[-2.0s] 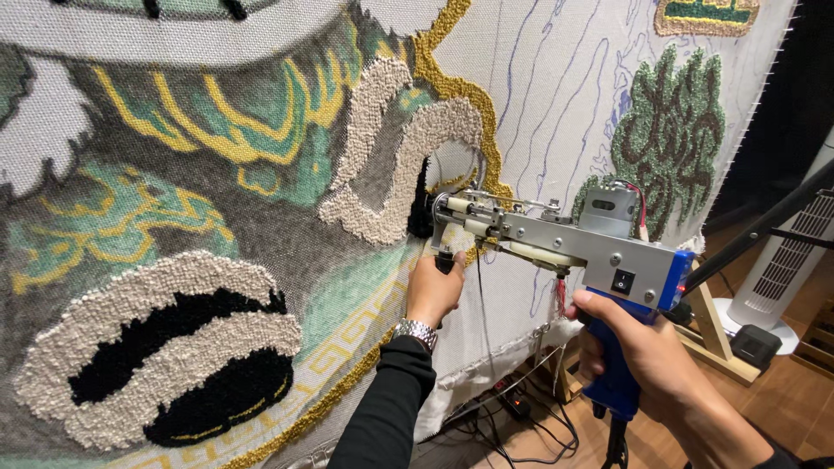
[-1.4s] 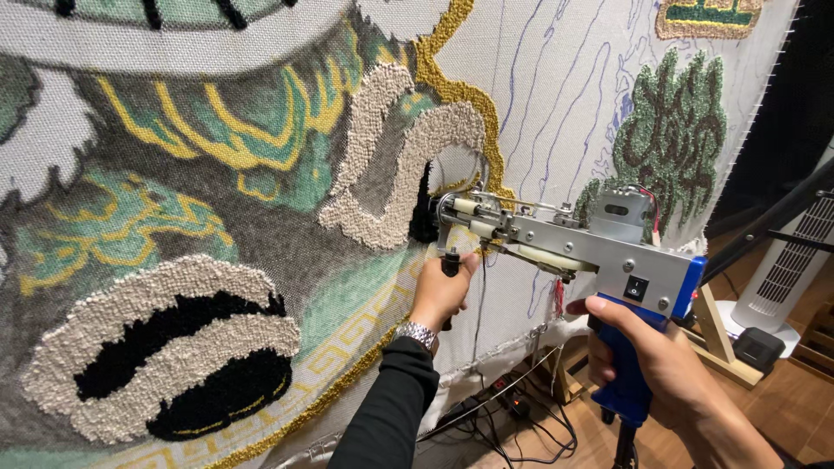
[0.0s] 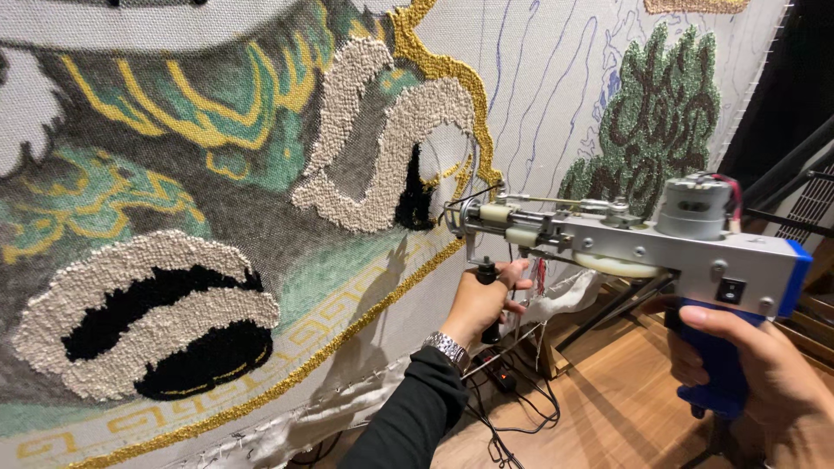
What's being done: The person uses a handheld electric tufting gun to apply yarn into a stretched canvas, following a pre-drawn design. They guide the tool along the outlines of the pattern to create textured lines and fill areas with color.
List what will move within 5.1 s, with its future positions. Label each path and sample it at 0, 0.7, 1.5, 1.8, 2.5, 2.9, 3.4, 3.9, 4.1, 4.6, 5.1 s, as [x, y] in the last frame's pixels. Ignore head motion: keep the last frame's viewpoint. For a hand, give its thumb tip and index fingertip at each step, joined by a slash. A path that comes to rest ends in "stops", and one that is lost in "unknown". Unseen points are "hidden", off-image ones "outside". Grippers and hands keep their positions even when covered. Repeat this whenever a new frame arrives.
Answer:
silver and blue electric tufting gun: [665, 257] [626, 259] [612, 256] [606, 255] [557, 253] [557, 246] [560, 236] [561, 225] [562, 221] [561, 215] [576, 223]
left hand: [517, 268]/[526, 270] [501, 281]/[504, 289] [493, 276]/[495, 287] [489, 271]/[489, 276] [458, 257]/[456, 258] [453, 251]/[456, 255] [453, 242]/[458, 246] [454, 235]/[457, 240] [453, 232]/[457, 241] [453, 229]/[453, 231] [467, 234]/[464, 233]
right hand: [687, 311]/[679, 324] [645, 304]/[644, 326] [633, 301]/[634, 324] [625, 300]/[631, 324] [563, 299]/[562, 314] [563, 294]/[569, 318] [563, 282]/[569, 306] [565, 269]/[564, 292] [566, 266]/[562, 289] [563, 259]/[556, 283] [583, 268]/[585, 296]

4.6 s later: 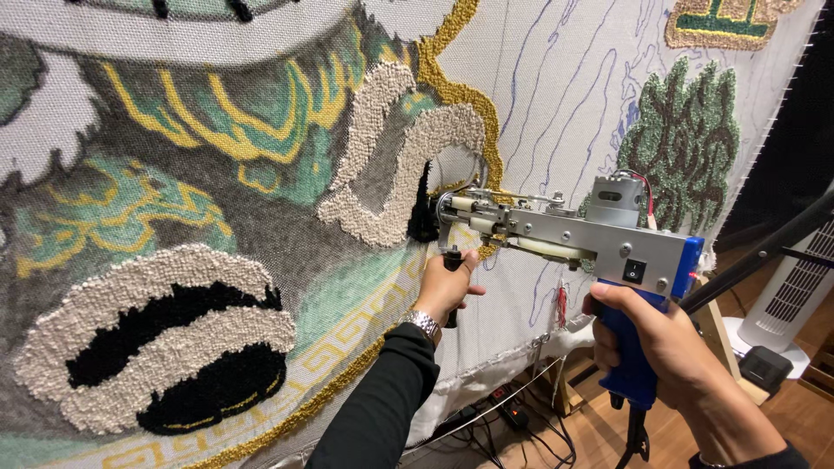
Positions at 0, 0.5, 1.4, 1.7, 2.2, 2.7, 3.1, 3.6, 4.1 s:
silver and blue electric tufting gun: [590, 241] [607, 249] [704, 285] [667, 287] [653, 283] [653, 283] [645, 283] [593, 283] [589, 274]
left hand: [476, 252]/[475, 254] [491, 258]/[486, 256] [550, 295]/[550, 296] [533, 297]/[534, 302] [523, 292]/[522, 299] [521, 291]/[520, 296] [517, 289]/[515, 294] [487, 279]/[487, 282] [485, 270]/[485, 274]
right hand: [599, 287]/[589, 312] [619, 297]/[621, 326] [733, 335]/[699, 348] [698, 332]/[689, 358] [677, 328]/[686, 359] [675, 326]/[686, 362] [666, 327]/[665, 349] [611, 332]/[613, 356] [603, 319]/[597, 339]

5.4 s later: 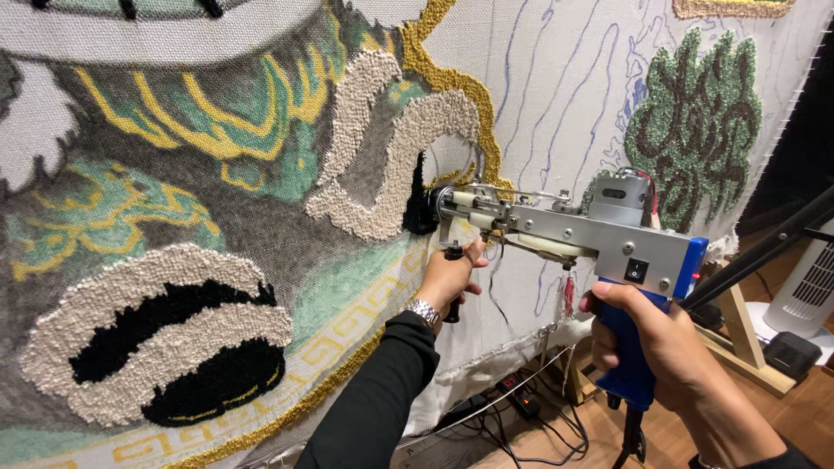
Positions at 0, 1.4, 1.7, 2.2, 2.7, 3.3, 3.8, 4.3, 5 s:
silver and blue electric tufting gun: [592, 240] [598, 234] [609, 238] [682, 259] [685, 272] [669, 278] [658, 279] [648, 278] [581, 272]
left hand: [480, 241]/[481, 256] [483, 233]/[481, 246] [493, 239]/[488, 240] [538, 260]/[538, 264] [538, 282]/[535, 283] [527, 293]/[529, 303] [524, 289]/[523, 307] [517, 286]/[516, 298] [485, 272]/[484, 284]
right hand: [601, 287]/[588, 311] [606, 281]/[590, 304] [623, 288]/[602, 311] [707, 315]/[690, 336] [712, 323]/[687, 335] [694, 326]/[681, 349] [681, 326]/[657, 341] [674, 327]/[677, 358] [587, 319]/[579, 338]

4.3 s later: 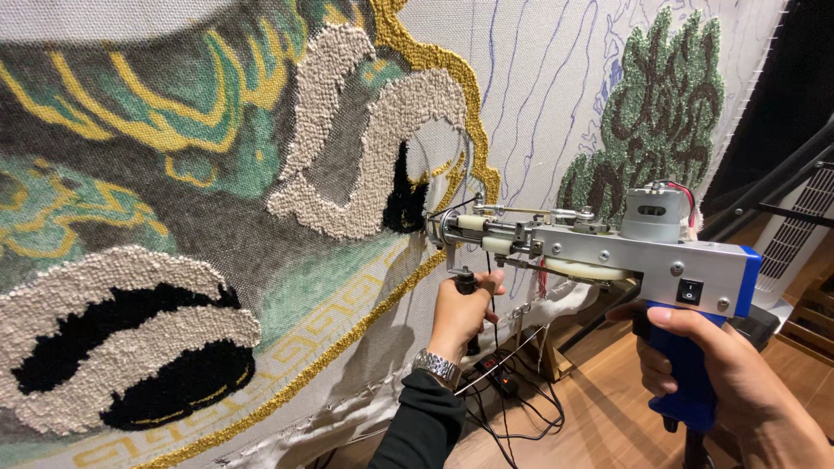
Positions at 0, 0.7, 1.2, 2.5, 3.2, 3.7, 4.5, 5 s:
silver and blue electric tufting gun: [629, 262] [562, 258] [565, 256] [577, 223] [579, 220] [642, 237] [741, 236] [739, 259]
left hand: [498, 273]/[497, 286] [465, 259]/[464, 271] [464, 258]/[460, 263] [468, 225]/[464, 236] [469, 222]/[465, 230] [509, 240]/[496, 226] [552, 235]/[557, 232] [549, 251]/[556, 253]
right hand: [655, 311]/[657, 342] [569, 306]/[561, 326] [571, 304]/[554, 327] [586, 274]/[568, 295] [588, 271]/[556, 287] [665, 291]/[661, 320] [778, 297]/[722, 303] [805, 335]/[696, 290]

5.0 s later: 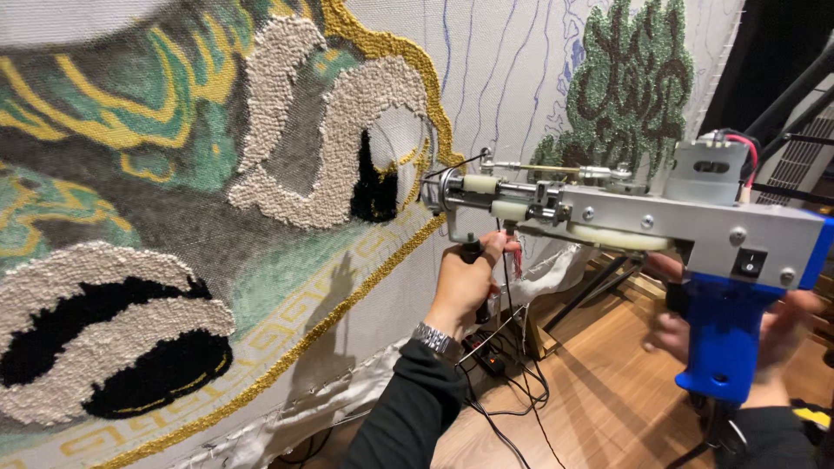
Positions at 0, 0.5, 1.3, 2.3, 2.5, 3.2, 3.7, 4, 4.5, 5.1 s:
silver and blue electric tufting gun: [675, 229] [614, 215] [573, 197] [570, 192] [576, 192] [603, 232] [603, 232] [603, 231] [599, 231] [588, 231]
left hand: [500, 234]/[510, 236] [458, 240]/[469, 243] [420, 229]/[434, 231] [418, 227]/[431, 227] [426, 227]/[439, 230] [458, 260]/[473, 251] [466, 255]/[475, 258] [463, 262]/[477, 263] [462, 264]/[475, 268] [458, 254]/[467, 263]
right hand: [729, 297]/[637, 262] [569, 394]/[589, 402] [738, 121]/[701, 121] [610, 185]/[588, 186] [609, 201]/[578, 213] [617, 265]/[613, 281] [617, 264]/[619, 279] [616, 263]/[624, 282] [611, 263]/[613, 280] [600, 263]/[604, 282]

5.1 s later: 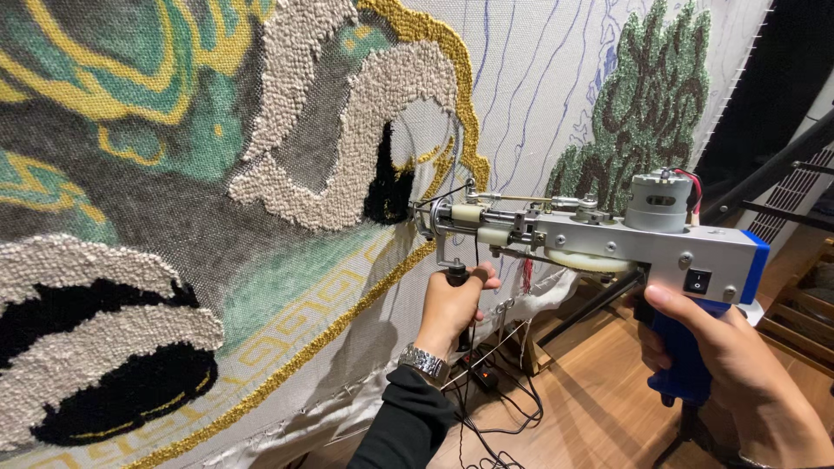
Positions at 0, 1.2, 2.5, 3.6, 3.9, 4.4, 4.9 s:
silver and blue electric tufting gun: [637, 253] [559, 257] [566, 226] [568, 222] [570, 222] [573, 221] [594, 220]
left hand: [485, 265]/[492, 275] [443, 256]/[443, 273] [446, 229]/[446, 244] [455, 226]/[454, 229] [455, 221]/[457, 223] [459, 218]/[458, 220] [478, 223]/[478, 223]
right hand: [651, 290]/[649, 310] [570, 309]/[558, 330] [584, 276]/[561, 296] [583, 271]/[560, 295] [586, 270]/[564, 288] [587, 271]/[571, 281] [610, 276]/[596, 295]

